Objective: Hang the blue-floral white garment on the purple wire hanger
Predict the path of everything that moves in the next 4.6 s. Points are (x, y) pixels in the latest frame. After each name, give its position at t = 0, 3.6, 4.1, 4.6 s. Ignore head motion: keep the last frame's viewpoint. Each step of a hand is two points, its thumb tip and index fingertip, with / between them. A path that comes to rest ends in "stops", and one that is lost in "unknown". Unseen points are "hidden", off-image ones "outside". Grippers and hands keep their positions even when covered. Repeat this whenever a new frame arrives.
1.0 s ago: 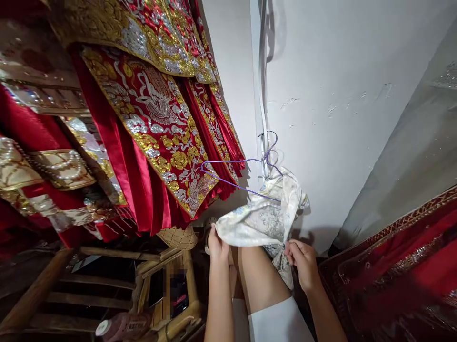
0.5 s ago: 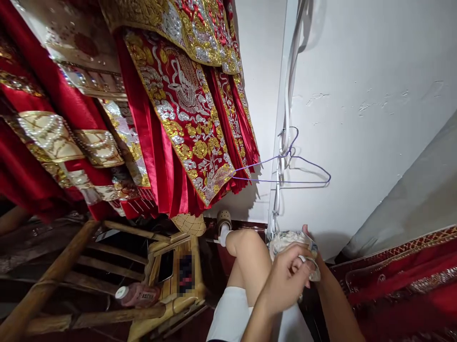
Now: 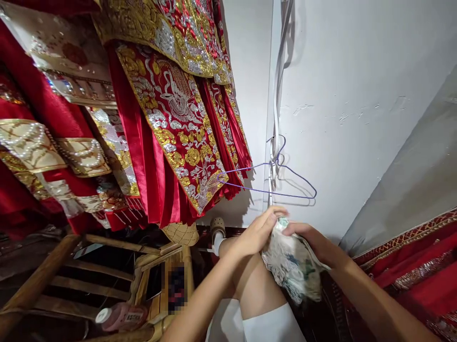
blue-floral white garment: (293, 261) (277, 213) (266, 219) (270, 217)
right hand: (281, 233)/(282, 234) (312, 259)/(296, 250) (280, 255)/(277, 266) (277, 253)/(282, 264)

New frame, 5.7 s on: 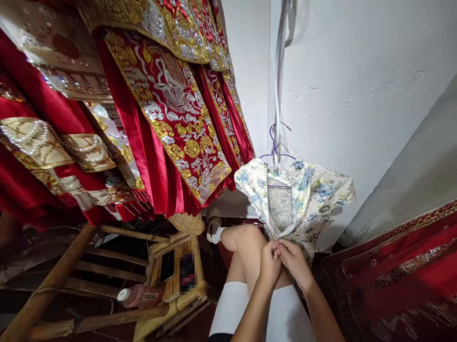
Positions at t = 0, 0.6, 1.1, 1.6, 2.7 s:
blue-floral white garment: (293, 201) (287, 206) (288, 208) (285, 200) (294, 243)
left hand: (281, 249)/(285, 248) (294, 256)/(296, 265) (274, 166)/(276, 171) (228, 208)/(228, 205) (281, 216)/(285, 205)
right hand: (273, 242)/(276, 253) (289, 164)/(286, 170) (280, 178)/(281, 185) (282, 226)/(284, 236) unknown

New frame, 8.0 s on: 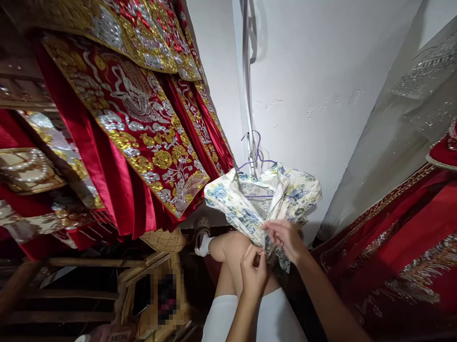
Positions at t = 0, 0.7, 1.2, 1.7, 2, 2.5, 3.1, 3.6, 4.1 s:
blue-floral white garment: (264, 207) (267, 209) (267, 205) (261, 211) (260, 240) (273, 253) (285, 256) (254, 224) (256, 218)
left hand: (265, 249)/(267, 258) (255, 194)/(261, 183) (241, 175)/(244, 177) (213, 222)/(211, 222) (215, 236)/(216, 238) (296, 271)/(304, 276) (255, 237)/(245, 252) (224, 231)/(215, 234) (226, 191)/(228, 189)
right hand: (265, 220)/(264, 229) (263, 186)/(259, 195) (265, 194)/(266, 203) (271, 221)/(271, 233) (276, 252)/(284, 267) (275, 239)/(270, 230) (272, 241)/(271, 241) (264, 189)/(259, 190) (281, 196)/(284, 201)

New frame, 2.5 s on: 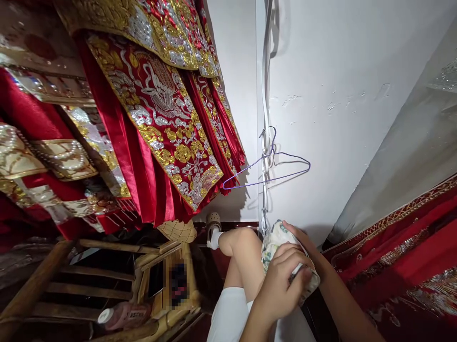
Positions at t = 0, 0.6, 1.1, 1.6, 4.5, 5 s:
blue-floral white garment: (284, 249) (298, 252) (265, 220) (268, 214) (260, 219) (261, 215)
left hand: (310, 267)/(318, 273) (267, 232)/(256, 246) (234, 225)/(226, 227) (238, 185)/(240, 184) unknown
right hand: (286, 235)/(281, 226) (286, 237)/(285, 236) (276, 186)/(270, 186) (293, 193)/(296, 198) (285, 237)/(279, 237) (271, 234)/(274, 249)

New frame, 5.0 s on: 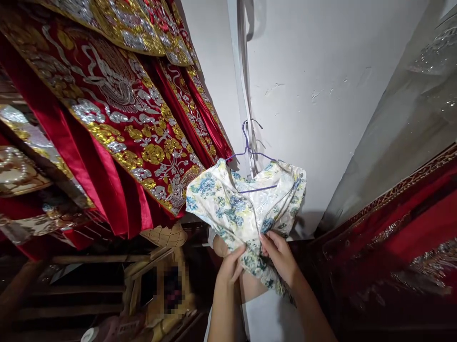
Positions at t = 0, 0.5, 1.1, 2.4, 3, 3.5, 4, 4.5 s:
blue-floral white garment: (250, 214) (252, 210) (255, 207) (263, 200) (243, 194) (262, 213) (277, 243) (283, 248)
left hand: (244, 241)/(248, 229) (256, 242)/(246, 226) (257, 240)/(247, 226) (254, 214)/(255, 208) (188, 175)/(190, 174) (216, 226)/(217, 226) (298, 268)/(302, 273) (261, 236)/(268, 235)
right hand: (260, 233)/(265, 248) (263, 230)/(265, 242) (264, 231)/(268, 247) (255, 170)/(256, 182) (258, 201)/(260, 212) (261, 257)/(268, 265) (292, 215)/(273, 228) (272, 232)/(275, 235)

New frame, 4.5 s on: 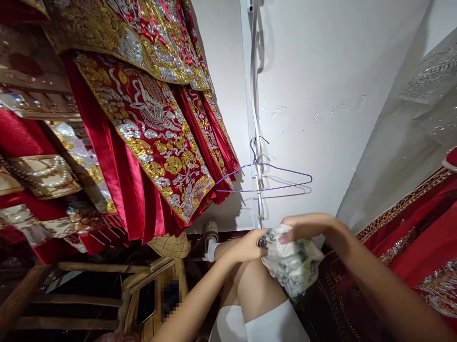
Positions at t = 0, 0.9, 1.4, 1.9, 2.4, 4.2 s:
blue-floral white garment: (291, 260) (266, 222) (278, 217) (274, 217) (270, 217) (263, 211)
purple wire hanger: (261, 178) (261, 178) (271, 170) (263, 173) stops
left hand: (268, 248)/(275, 248) (221, 194)/(226, 192) (245, 183)/(248, 183) unknown
right hand: (280, 243)/(283, 246) (290, 193)/(300, 199) (316, 180)/(307, 168) unknown

